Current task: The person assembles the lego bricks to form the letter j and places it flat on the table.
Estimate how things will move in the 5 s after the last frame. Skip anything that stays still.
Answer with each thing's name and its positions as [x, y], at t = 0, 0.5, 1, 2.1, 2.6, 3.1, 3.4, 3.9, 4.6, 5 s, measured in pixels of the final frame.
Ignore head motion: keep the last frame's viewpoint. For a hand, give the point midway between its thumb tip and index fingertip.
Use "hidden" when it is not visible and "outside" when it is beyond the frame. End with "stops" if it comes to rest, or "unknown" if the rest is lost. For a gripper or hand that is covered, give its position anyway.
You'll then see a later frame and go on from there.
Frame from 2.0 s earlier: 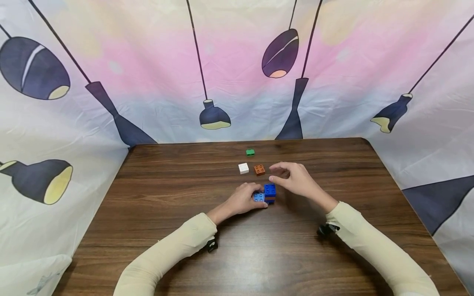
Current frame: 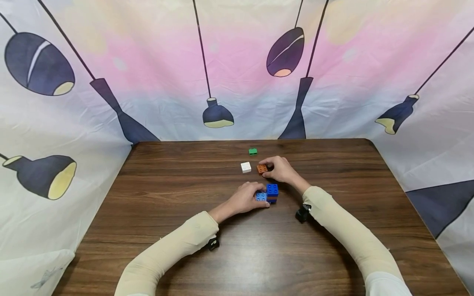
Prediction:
orange square lego brick: [262, 169] [266, 167] [271, 164] [275, 167] [276, 173] [275, 180] [274, 182] [273, 185] stops
right hand: [255, 169] [259, 168] [263, 164] [267, 169] [268, 174] [267, 181] [266, 183] [266, 186] stops

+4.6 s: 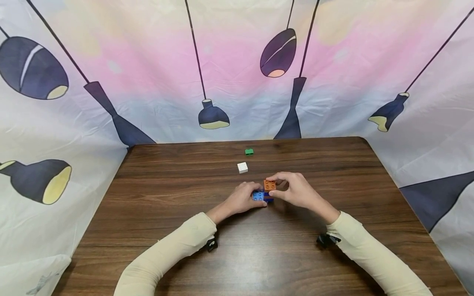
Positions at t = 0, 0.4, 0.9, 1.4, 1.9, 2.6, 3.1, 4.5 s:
right hand: [262, 187] [262, 188] [262, 189] [262, 189] [263, 179] [259, 165] [249, 165] [236, 168]

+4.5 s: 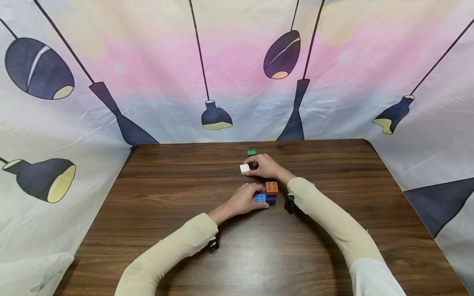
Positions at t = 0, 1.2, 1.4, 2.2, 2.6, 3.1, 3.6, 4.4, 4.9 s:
white square lego brick: [244, 169] [256, 163] [257, 163] [264, 167] [268, 172] [271, 178] [272, 181] stops
right hand: [238, 169] [249, 162] [251, 163] [258, 167] [261, 172] [265, 179] [267, 183] stops

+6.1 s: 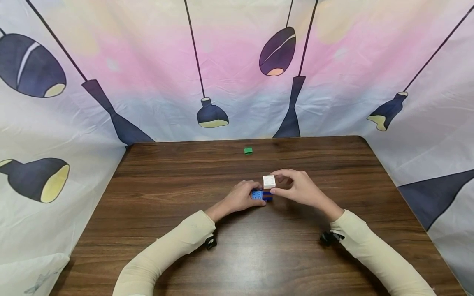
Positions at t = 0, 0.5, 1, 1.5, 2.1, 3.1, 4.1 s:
blue and orange lego assembly: [262, 196] [260, 196] [260, 195] [260, 195] [259, 192] [258, 187] [258, 185]
orange square lego brick: [267, 189] [267, 189] [267, 189] [267, 187] [266, 176] [265, 167] [263, 166]
white square lego brick: [269, 181] [269, 181] [269, 181] [268, 178] [267, 168] [265, 161] [263, 161]
left hand: [259, 197] [250, 196] [242, 197] [241, 195] [241, 190] [241, 185] [241, 183]
right hand: [265, 184] [265, 184] [265, 183] [264, 180] [262, 169] [262, 163] [260, 164]

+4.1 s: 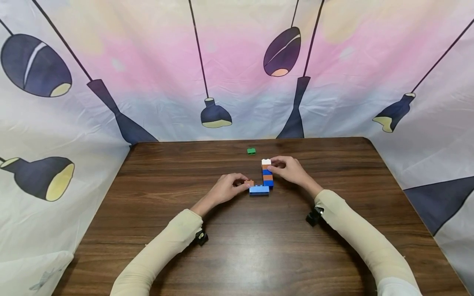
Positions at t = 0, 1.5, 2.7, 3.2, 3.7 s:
small green lego brick: [251, 150] [251, 150] [251, 152] [259, 155] [264, 157]
right hand: [263, 164] [256, 149] [247, 151] [255, 154] [260, 157]

